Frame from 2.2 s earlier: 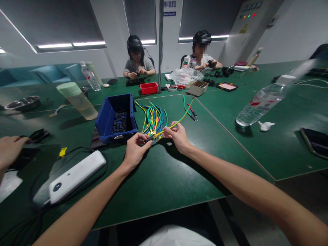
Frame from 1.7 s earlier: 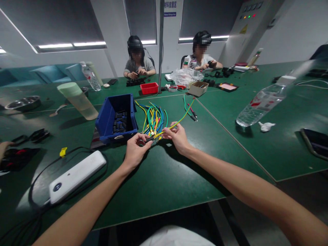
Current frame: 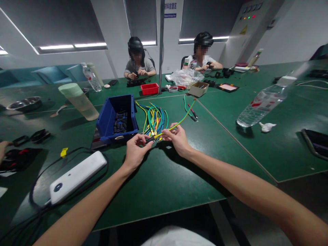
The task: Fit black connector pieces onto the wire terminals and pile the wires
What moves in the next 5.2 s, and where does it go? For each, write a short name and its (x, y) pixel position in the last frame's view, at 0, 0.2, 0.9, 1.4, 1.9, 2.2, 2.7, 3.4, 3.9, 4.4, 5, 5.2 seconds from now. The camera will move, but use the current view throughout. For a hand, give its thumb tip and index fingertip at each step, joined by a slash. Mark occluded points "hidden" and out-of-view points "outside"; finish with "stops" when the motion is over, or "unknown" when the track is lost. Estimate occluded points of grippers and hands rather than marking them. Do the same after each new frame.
left hand: (153, 143)/(146, 145) (153, 143)/(146, 145) (153, 144)/(146, 145) (153, 144)/(146, 146) (153, 144)/(146, 146) (153, 144)/(147, 146) (154, 144)/(148, 144) (153, 143)/(151, 138) (153, 143)/(151, 139) (153, 143)/(151, 134) (153, 144)/(153, 137) (154, 144)/(154, 138)

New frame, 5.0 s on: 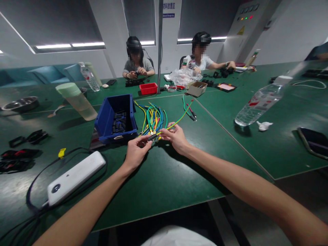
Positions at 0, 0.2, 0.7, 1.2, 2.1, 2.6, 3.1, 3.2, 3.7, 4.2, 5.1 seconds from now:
yellow-green wire with ring terminal: (177, 123) (176, 123) (176, 123) (175, 122) (175, 123) (175, 123) (175, 122) (175, 122) (175, 123) (173, 122) (184, 110)
black connector sleeve: (152, 137) (153, 137) (154, 136) (154, 136) (155, 137) (155, 137) (155, 137) (155, 137) (155, 137) (156, 138) (178, 123)
left hand: (153, 143)/(152, 136) (153, 143)/(153, 137) (154, 143)/(153, 137) (154, 143)/(153, 137) (154, 143)/(154, 136) (154, 143)/(154, 137) (154, 143)/(154, 136) (154, 143)/(154, 136) (153, 142)/(154, 138) (154, 142)/(155, 138) (142, 137)/(143, 139)
right hand: (163, 130)/(169, 128) (162, 131)/(168, 128) (162, 131)/(168, 128) (161, 132)/(167, 129) (161, 131)/(167, 128) (161, 132)/(167, 129) (161, 131)/(167, 129) (161, 131)/(167, 129) (161, 130)/(167, 128) (162, 129)/(167, 128) (175, 115)/(177, 110)

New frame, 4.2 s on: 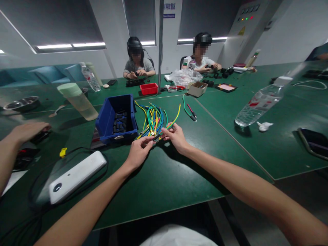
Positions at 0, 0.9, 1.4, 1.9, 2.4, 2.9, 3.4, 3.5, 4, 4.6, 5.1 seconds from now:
yellow-green wire with ring terminal: (174, 122) (184, 110) (188, 109) (192, 108) (190, 109) (189, 110) (190, 110) (190, 110) (191, 110) stops
black connector sleeve: (157, 138) (178, 123) (184, 122) (189, 121) (190, 123) (190, 123) hidden hidden hidden (195, 123) (195, 124)
left hand: (154, 142)/(156, 138) (143, 137)/(143, 139) (128, 128)/(126, 125) (129, 129)/(126, 132) (129, 129)/(125, 133) (129, 129)/(125, 132) (129, 129)/(127, 132) (129, 130)/(127, 132) (129, 130)/(127, 133) (127, 129)/(127, 128) (126, 128)/(127, 125)
right hand: (162, 129)/(167, 128) (176, 115)/(178, 111) unknown

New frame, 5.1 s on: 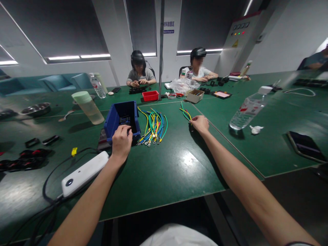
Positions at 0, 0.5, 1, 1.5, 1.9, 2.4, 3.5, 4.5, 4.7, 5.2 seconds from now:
black connector sleeve: (129, 130) (129, 126) (133, 127) (147, 138) hidden hidden hidden (147, 145) stops
green wire with yellow-collared terminal: (167, 126) (167, 126) (167, 126) (167, 126) (167, 126) (168, 125) (174, 119) (171, 118) (170, 119) (172, 118)
left hand: (131, 130)/(132, 127) (131, 129)/(131, 127) (133, 129)/(135, 126) (147, 139)/(150, 137) (154, 146)/(158, 146) (156, 151)/(159, 150) (156, 150)/(158, 151) (152, 146)/(153, 144) stops
right hand: (190, 121)/(192, 120) (191, 120)/(192, 119) (186, 117)/(187, 118) (173, 123)/(176, 125) (163, 133)/(170, 134) (169, 132)/(175, 134) (173, 119)/(174, 125) (163, 127)/(167, 128) stops

